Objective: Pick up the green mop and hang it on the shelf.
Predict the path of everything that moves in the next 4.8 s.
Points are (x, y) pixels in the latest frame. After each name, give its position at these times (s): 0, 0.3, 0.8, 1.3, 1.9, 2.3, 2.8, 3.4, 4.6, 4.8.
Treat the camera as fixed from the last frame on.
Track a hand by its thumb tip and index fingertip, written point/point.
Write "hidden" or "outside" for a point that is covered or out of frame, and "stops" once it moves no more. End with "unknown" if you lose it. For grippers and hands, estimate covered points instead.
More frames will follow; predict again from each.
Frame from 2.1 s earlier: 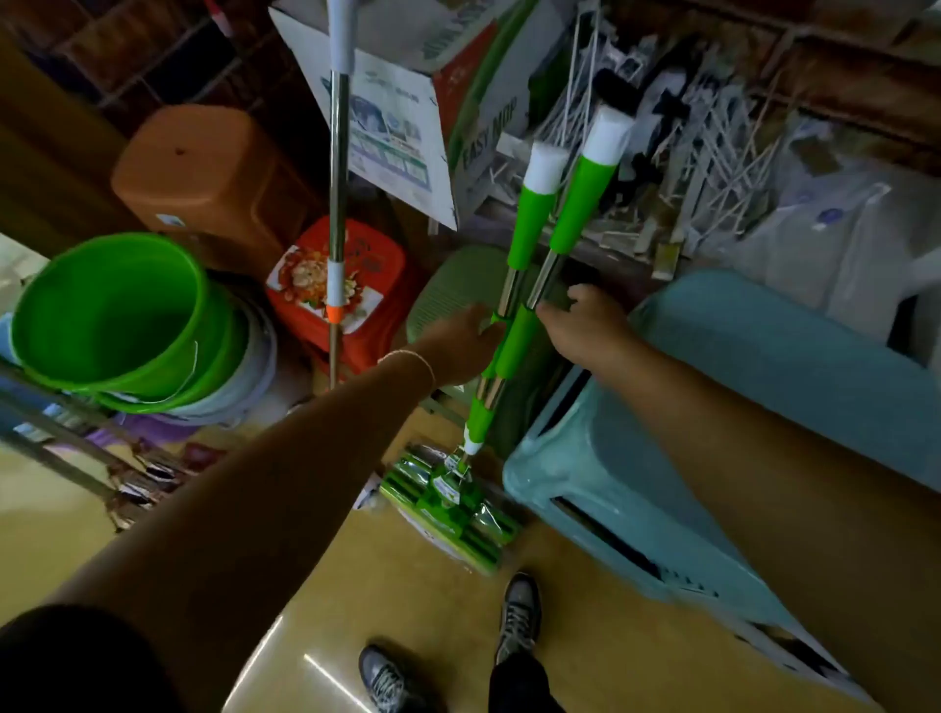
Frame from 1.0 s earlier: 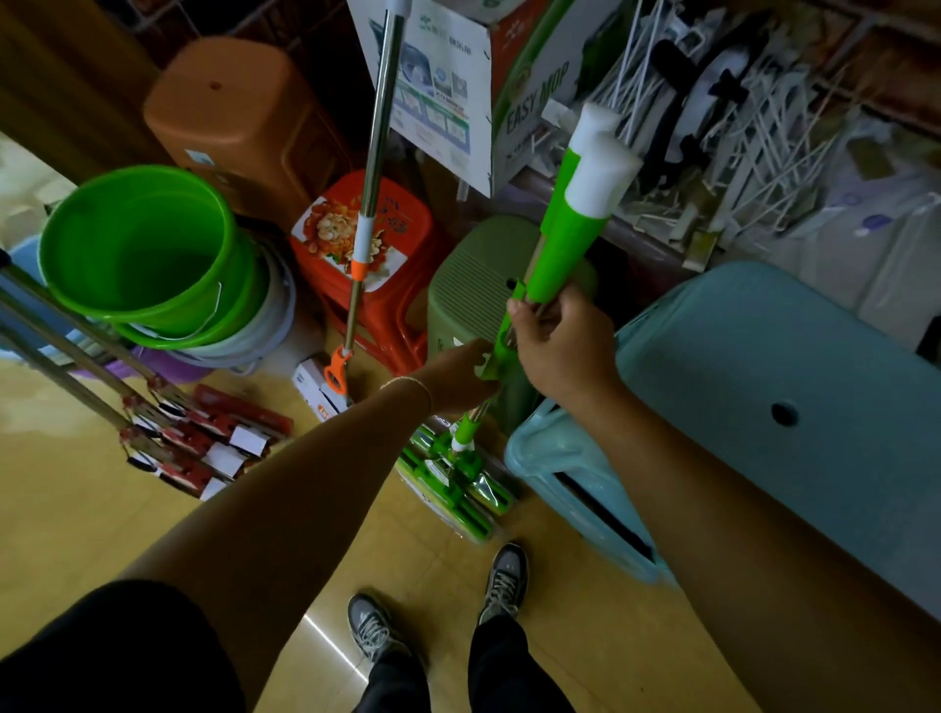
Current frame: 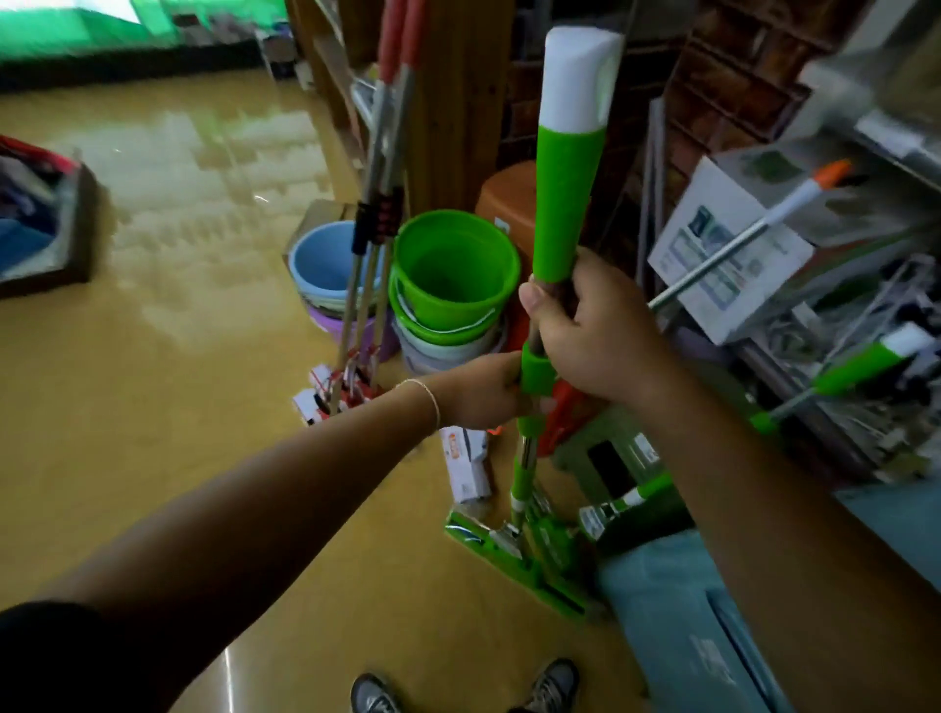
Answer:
green sponge mop: (532, 412) (291, 387) outside outside outside outside outside outside outside outside
left hand: (559, 404)/(552, 384) (326, 356)/(334, 342) outside outside outside outside outside outside outside outside
right hand: (522, 286)/(538, 287) (193, 200)/(217, 201) outside outside outside outside outside outside outside unknown

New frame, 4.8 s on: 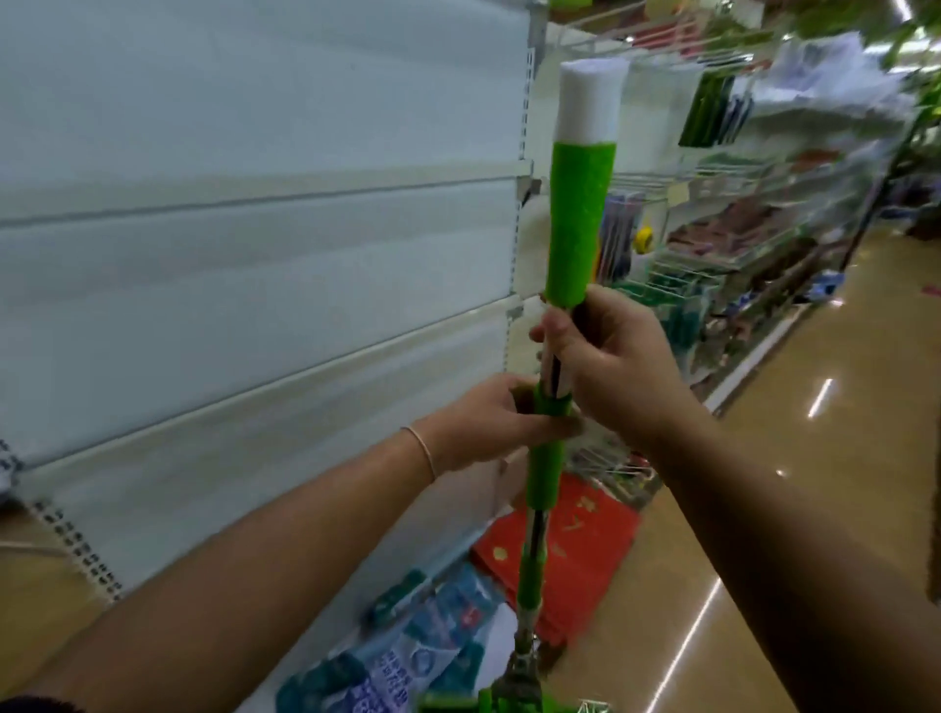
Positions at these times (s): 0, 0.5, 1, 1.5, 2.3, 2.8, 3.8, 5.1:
green sponge mop: (544, 485) (408, 429) (225, 403) (92, 320) outside outside outside outside
left hand: (587, 429)/(571, 432) (420, 351)/(413, 354) (257, 306)/(243, 315) (88, 147)/(98, 183) outside outside outside outside
right hand: (545, 310)/(539, 326) (353, 236)/(354, 247) (126, 113)/(133, 175) outside outside unknown

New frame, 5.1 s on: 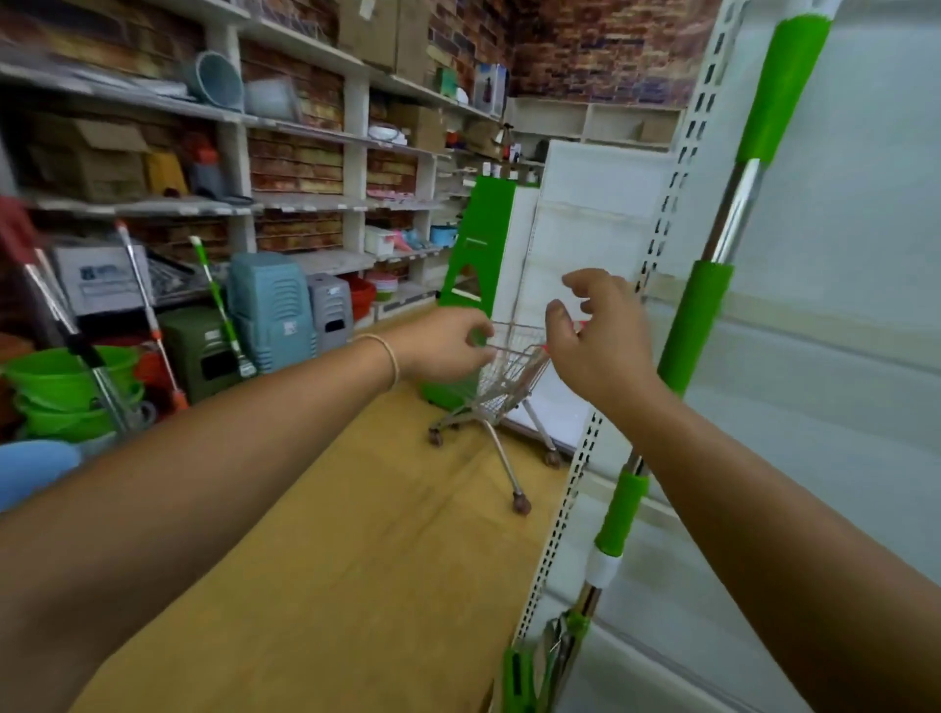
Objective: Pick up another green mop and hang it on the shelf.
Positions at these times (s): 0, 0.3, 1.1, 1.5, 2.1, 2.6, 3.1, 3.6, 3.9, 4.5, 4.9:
left hand: (502, 351)/(497, 331) (348, 337)/(344, 320) (163, 275)/(160, 272) (213, 248)/(207, 247) (250, 227)/(246, 228) (261, 207)/(258, 208) (282, 209)/(278, 208) (275, 210)/(267, 211) (250, 207)/(246, 211) (208, 222)/(199, 223) (206, 244)/(194, 244)
right hand: (553, 300)/(563, 275) (408, 312)/(422, 296) (236, 270)/(258, 259) (277, 247)/(291, 241) (285, 223)/(295, 219) (291, 207)/(301, 205) (312, 207)/(318, 207) (305, 202)/(308, 202) (281, 207)/(283, 206) (231, 221)/(231, 223) (210, 248)/(213, 251)

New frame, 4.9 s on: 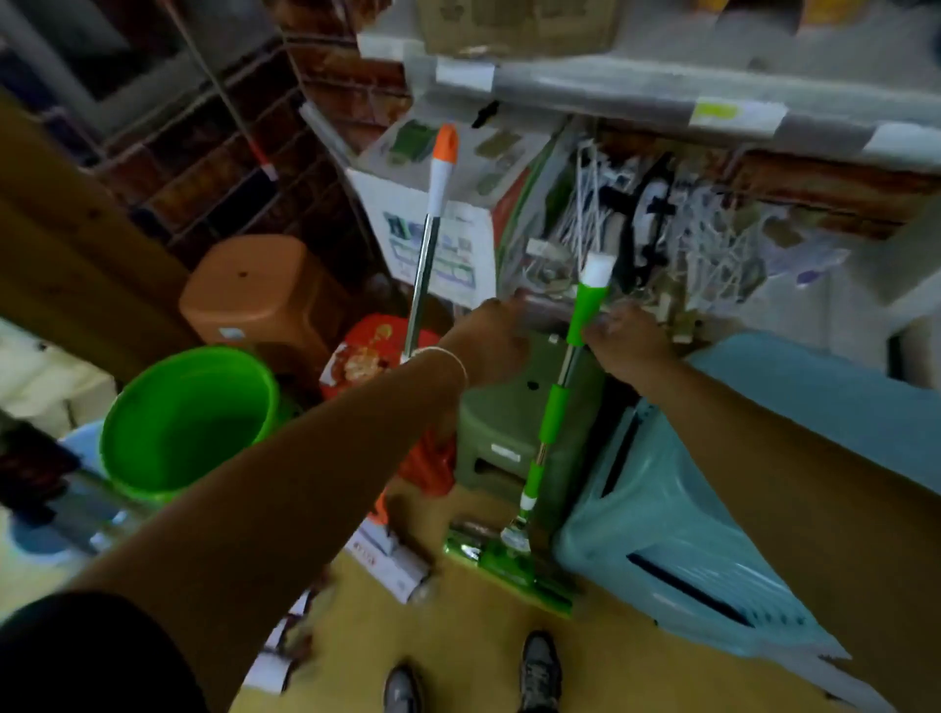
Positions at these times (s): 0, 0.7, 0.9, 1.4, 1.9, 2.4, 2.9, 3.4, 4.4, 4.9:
green sponge mop: (553, 416) (543, 443) (538, 464) (503, 542) (365, 593) outside outside outside outside outside
left hand: (520, 337)/(510, 306) (517, 397)/(497, 368) (502, 431)/(483, 405) (361, 663)/(361, 616) outside outside unknown
right hand: (582, 326)/(593, 334) (557, 339)/(577, 357) (543, 386)/(562, 402) (425, 598)/(449, 610) outside unknown

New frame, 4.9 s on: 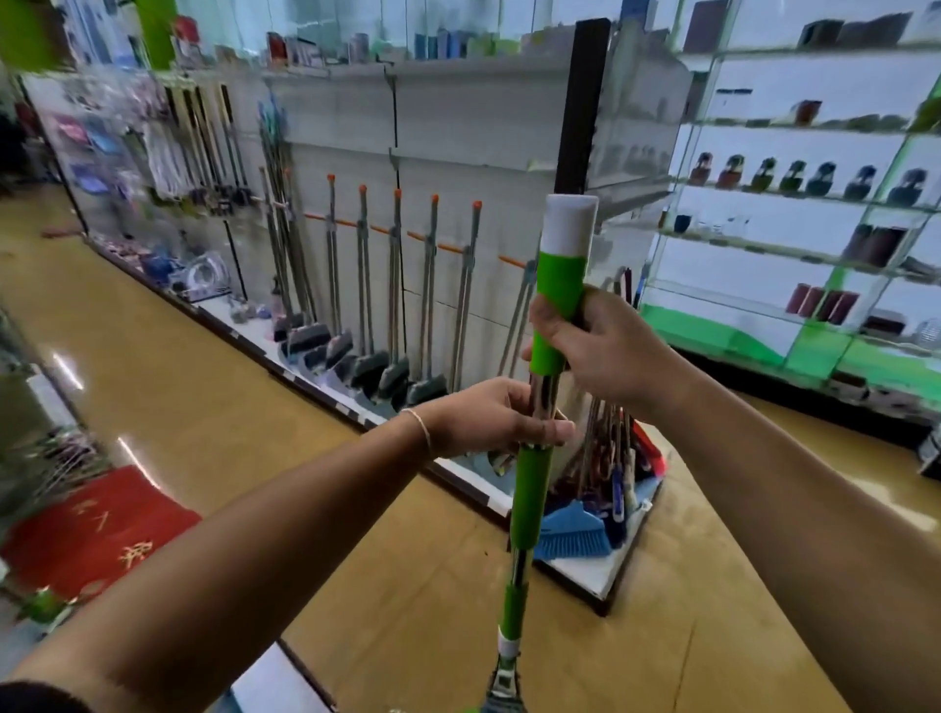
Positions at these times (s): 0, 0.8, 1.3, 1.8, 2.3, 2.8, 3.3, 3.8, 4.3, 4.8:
green sponge mop: (528, 504) (433, 351) (348, 328) (263, 320) (202, 284) (82, 226) (24, 165) (74, 157) (72, 144) (64, 131)
left hand: (564, 428)/(554, 434) (440, 292)/(432, 305) (341, 278)/(333, 289) (226, 253)/(234, 258) (114, 188)/(98, 203) outside outside outside outside outside
right hand: (525, 302)/(527, 326) (408, 207)/(410, 225) (290, 194)/(293, 209) (175, 171)/(182, 199) (41, 60)/(49, 115) outside outside outside outside outside

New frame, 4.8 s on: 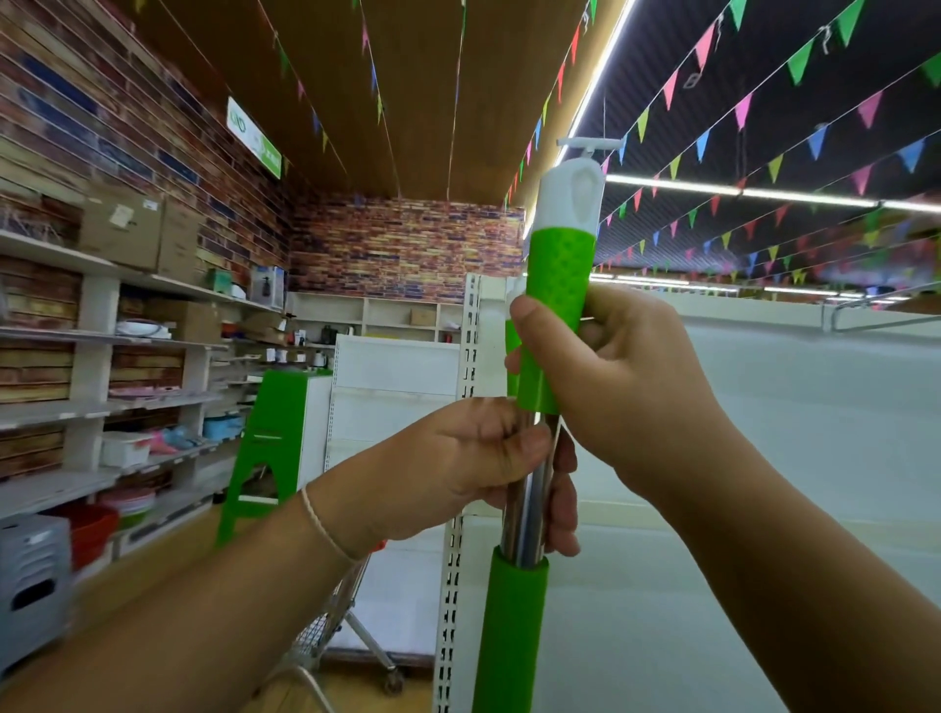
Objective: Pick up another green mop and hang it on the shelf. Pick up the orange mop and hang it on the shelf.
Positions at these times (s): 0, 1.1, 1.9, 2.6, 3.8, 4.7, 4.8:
green sponge mop: (510, 639) (517, 601) (494, 566) (489, 563) (464, 581) hidden hidden
left hand: (554, 436)/(565, 472) (553, 425)/(560, 462) (525, 413)/(512, 452) (514, 427)/(513, 453) (184, 564)/(201, 517) outside outside
right hand: (515, 303)/(520, 340) (514, 313)/(525, 348) (501, 351)/(524, 367) (497, 363)/(520, 375) (253, 509)/(278, 461) outside outside

